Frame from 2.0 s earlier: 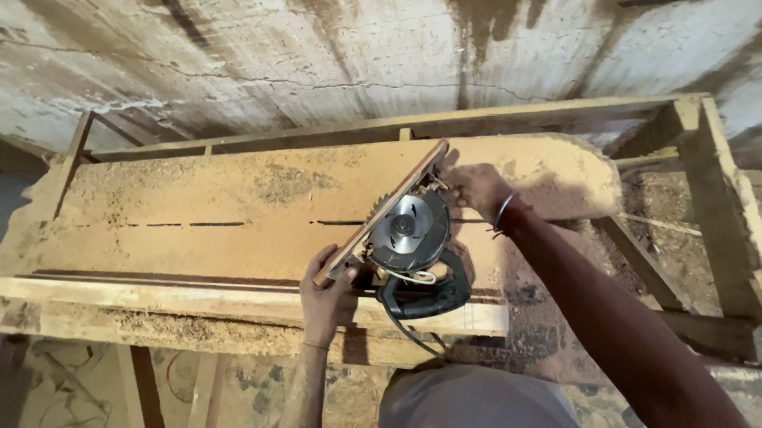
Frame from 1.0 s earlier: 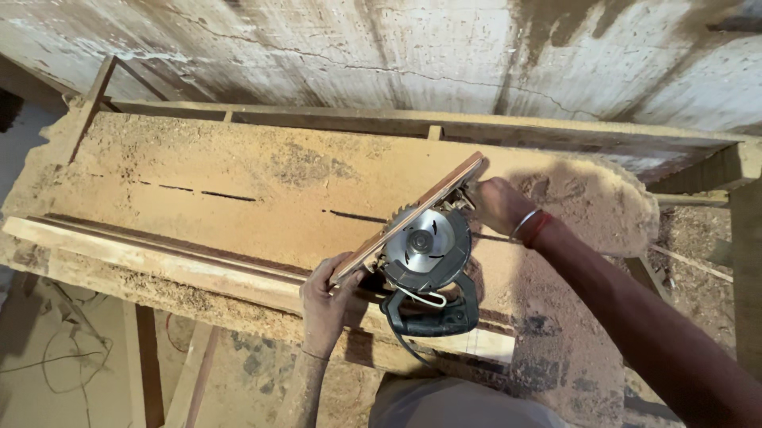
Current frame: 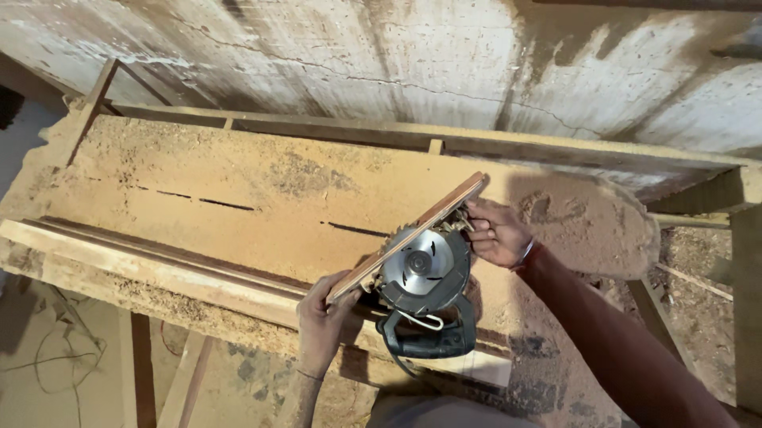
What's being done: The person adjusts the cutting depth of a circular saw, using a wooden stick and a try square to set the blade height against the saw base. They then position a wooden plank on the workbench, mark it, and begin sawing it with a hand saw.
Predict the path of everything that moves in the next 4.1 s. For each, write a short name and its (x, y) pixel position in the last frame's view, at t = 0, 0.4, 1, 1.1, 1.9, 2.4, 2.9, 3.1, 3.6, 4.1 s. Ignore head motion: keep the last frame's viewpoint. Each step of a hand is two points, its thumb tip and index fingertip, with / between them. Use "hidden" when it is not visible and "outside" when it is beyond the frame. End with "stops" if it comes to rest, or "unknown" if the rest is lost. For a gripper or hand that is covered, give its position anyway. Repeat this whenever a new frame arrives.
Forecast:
left hand: (358, 292)/(351, 273) (352, 301)/(347, 281) (352, 303)/(346, 281) (352, 303)/(345, 281) (350, 299)/(324, 271) (467, 296)/(494, 306) (411, 284)/(431, 307) (385, 279)/(400, 303) (371, 274)/(386, 298) (337, 266)/(362, 283)
right hand: (474, 205)/(476, 212) (472, 218)/(471, 223) (472, 224)/(473, 234) (471, 222)/(473, 234) (557, 281)/(525, 286) (471, 344)/(463, 321) (496, 301)/(494, 292) (468, 310)/(467, 297) (476, 308)/(476, 306) (468, 318)/(463, 296)

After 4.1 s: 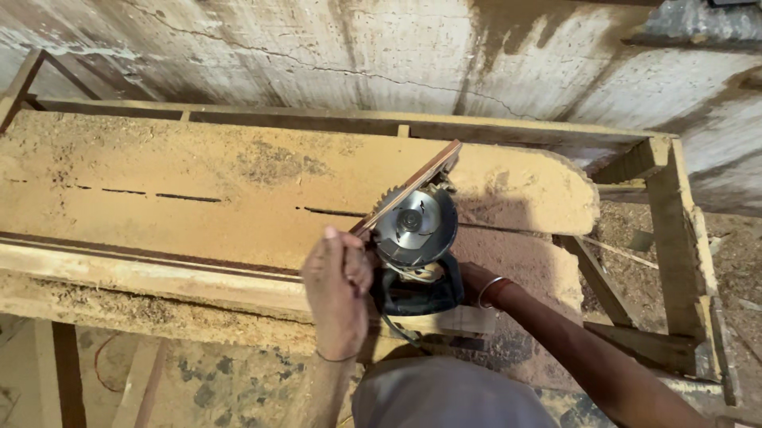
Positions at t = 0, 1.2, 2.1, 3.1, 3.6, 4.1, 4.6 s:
flat dark stick with a pointed end: hidden hidden (506, 274) (506, 189) (482, 209) (497, 268) hidden
left hand: (330, 233)/(355, 248) (339, 249)/(334, 259) (330, 249)/(327, 246) (334, 247)/(328, 245) (334, 248)/(331, 245) (312, 240)/(320, 238) (327, 207)/(333, 218)
right hand: (442, 296)/(435, 276) (460, 294)/(468, 295) (518, 299)/(518, 305) (503, 230)/(502, 220) (503, 238)/(501, 219) (503, 262)/(506, 258) (432, 185)/(433, 183)

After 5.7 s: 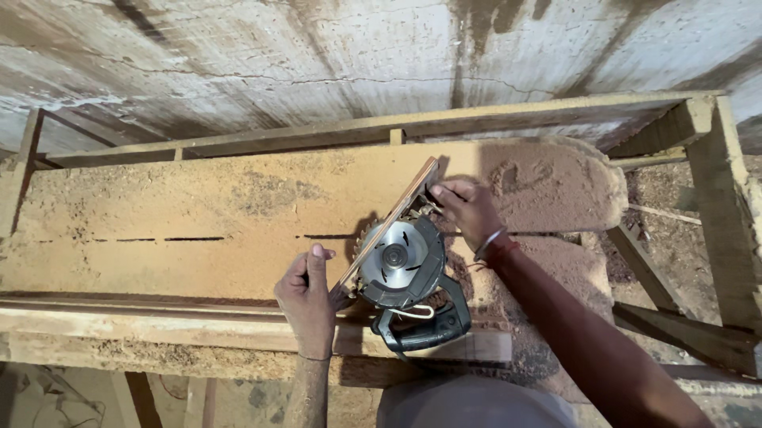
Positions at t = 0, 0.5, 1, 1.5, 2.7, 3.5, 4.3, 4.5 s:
circular saw: (401, 273) (399, 274) (397, 276) (396, 276) (398, 274) (397, 274) (418, 252) (427, 249)
reddish-brown wooden guide strip with two bolts: (382, 226) (380, 228) (378, 229) (377, 229) (378, 226) (377, 227) (392, 220) (402, 215)
left hand: (316, 248)/(329, 257) (315, 250)/(329, 259) (313, 251)/(326, 260) (313, 250)/(326, 260) (315, 248)/(327, 257) (315, 247)/(328, 258) (370, 238)/(373, 264) (380, 242)/(383, 259)
right hand: (436, 195)/(433, 194) (432, 201)/(432, 191) (427, 205)/(426, 195) (431, 202)/(428, 198) (423, 201)/(426, 194) (428, 197)/(428, 193) (507, 245)/(496, 240) (525, 263)/(516, 256)

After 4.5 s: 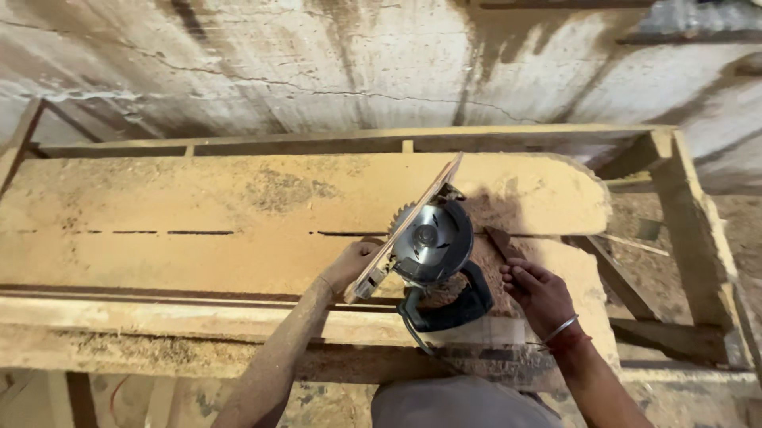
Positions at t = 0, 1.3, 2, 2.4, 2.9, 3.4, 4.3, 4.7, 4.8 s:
reddish-brown wooden guide strip with two bolts: (406, 222) (511, 342) (499, 328) (492, 322) (492, 326) stops
left hand: (386, 245)/(387, 263) (485, 360)/(489, 378) (479, 361)/(485, 365) (476, 349)/(481, 354) (477, 355)/(481, 359) stops
right hand: (521, 269)/(511, 263) (613, 280)/(605, 270) (584, 260)/(576, 259) (613, 256)/(600, 244) (567, 250)/(563, 240) (555, 255)/(553, 238) (573, 252)/(561, 233) (587, 261)/(573, 247) (591, 260)/(577, 251)

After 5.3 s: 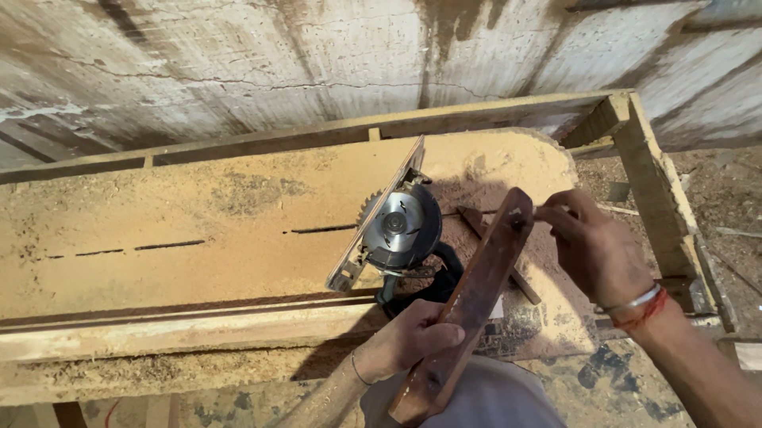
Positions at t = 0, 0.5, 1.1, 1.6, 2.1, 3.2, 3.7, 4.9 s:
right hand: (562, 227)/(537, 210) (570, 230)/(544, 214) (568, 226)/(541, 210) (569, 213)/(550, 202) (530, 232)/(522, 214) (526, 223)/(523, 211) (521, 228)/(518, 212) (521, 208)/(526, 197)

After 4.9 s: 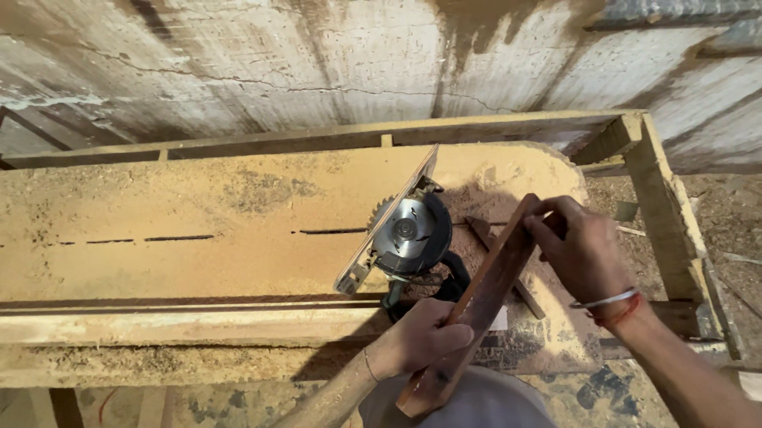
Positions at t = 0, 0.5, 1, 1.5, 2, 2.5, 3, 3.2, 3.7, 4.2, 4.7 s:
reddish-brown wooden guide strip with two bolts: (477, 307) (505, 248) (501, 252) (499, 255) (498, 255) (498, 243) (502, 240) (503, 237) (496, 228) (495, 226) (492, 223)
small metal wing nut: (530, 220) (520, 160) (497, 168) (473, 179) (476, 170) (486, 159) (491, 156) (493, 149) (484, 139) (485, 139) (480, 132)
small metal wing nut: hidden hidden hidden hidden (564, 271) (511, 298) (510, 295) (514, 296) (510, 298) (508, 295) (504, 287)
left hand: (466, 333)/(462, 340) (496, 253)/(529, 266) (492, 246)/(535, 254) (491, 247)/(534, 250) (495, 259)/(532, 265) (498, 256)/(524, 268) (502, 252)/(528, 268) (504, 247)/(529, 263) (501, 245)/(525, 264) (499, 243)/(523, 262) (497, 243)/(517, 259)
right hand: (531, 222)/(537, 212) (564, 250)/(548, 254) (523, 289)/(526, 259) (542, 298)/(518, 266) (567, 281)/(565, 271) (528, 318)/(517, 294) (544, 312)/(533, 288) (542, 302)/(533, 278) (534, 309)/(517, 285) (527, 304)/(516, 282) (520, 303)/(508, 275)

